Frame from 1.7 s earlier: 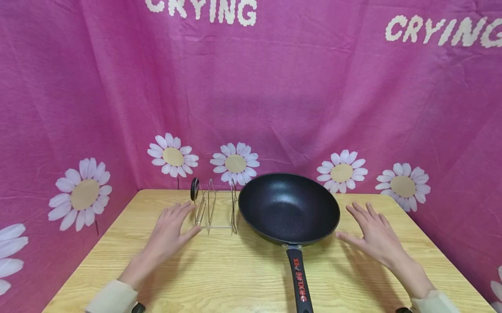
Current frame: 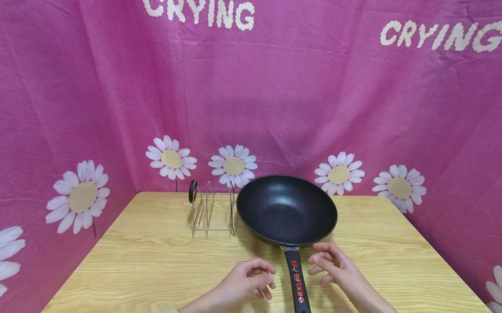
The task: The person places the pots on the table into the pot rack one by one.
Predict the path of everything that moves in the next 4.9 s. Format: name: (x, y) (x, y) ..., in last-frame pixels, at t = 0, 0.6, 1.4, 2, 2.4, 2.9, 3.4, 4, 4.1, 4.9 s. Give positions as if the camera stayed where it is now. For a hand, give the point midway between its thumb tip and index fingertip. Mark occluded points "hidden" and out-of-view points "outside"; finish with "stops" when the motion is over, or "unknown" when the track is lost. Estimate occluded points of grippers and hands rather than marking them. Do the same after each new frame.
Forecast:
black wok with red-lettered handle: (287, 211) (287, 211) (286, 212) (287, 212) (287, 211) (287, 211) (287, 211) (288, 210) (289, 210) (290, 199)
left hand: (277, 269) (294, 288) (304, 289) (299, 277) (299, 274) (302, 272) (302, 269) (300, 266) (300, 266) (299, 262)
right hand: (314, 245) (304, 255) (299, 258) (298, 256) (297, 257) (296, 256) (293, 256) (295, 254) (295, 253) (295, 249)

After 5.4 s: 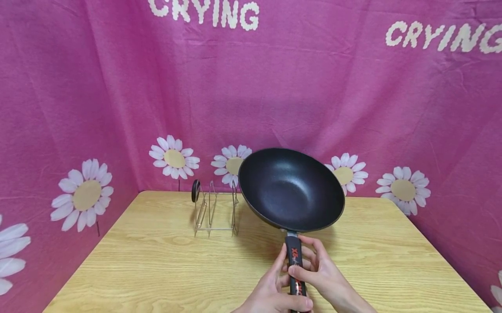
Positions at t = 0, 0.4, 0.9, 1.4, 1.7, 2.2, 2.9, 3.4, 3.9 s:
black wok with red-lettered handle: (291, 191) (285, 182) (274, 175) (267, 174) (265, 172) (257, 168) (240, 162) (232, 161) (219, 157)
left hand: (299, 262) (297, 262) (290, 260) (281, 256) (278, 256) (271, 257) (255, 254) (245, 257) unknown
right hand: (295, 247) (292, 245) (284, 244) (277, 240) (275, 240) (268, 240) (251, 238) (242, 241) (228, 240)

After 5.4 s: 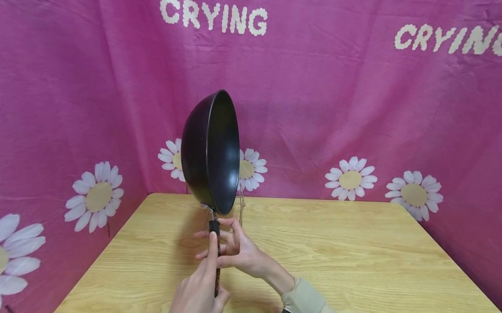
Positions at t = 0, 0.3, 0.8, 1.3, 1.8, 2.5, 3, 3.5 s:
black wok with red-lettered handle: (211, 155) (214, 161) (221, 167) (228, 173) (234, 180) (239, 182) stops
left hand: (224, 256) (226, 261) (230, 267) (235, 271) (241, 271) (247, 264) (253, 261) (256, 262)
right hand: (220, 237) (221, 241) (228, 246) (233, 251) (236, 253) (241, 248) (245, 247) (246, 247)

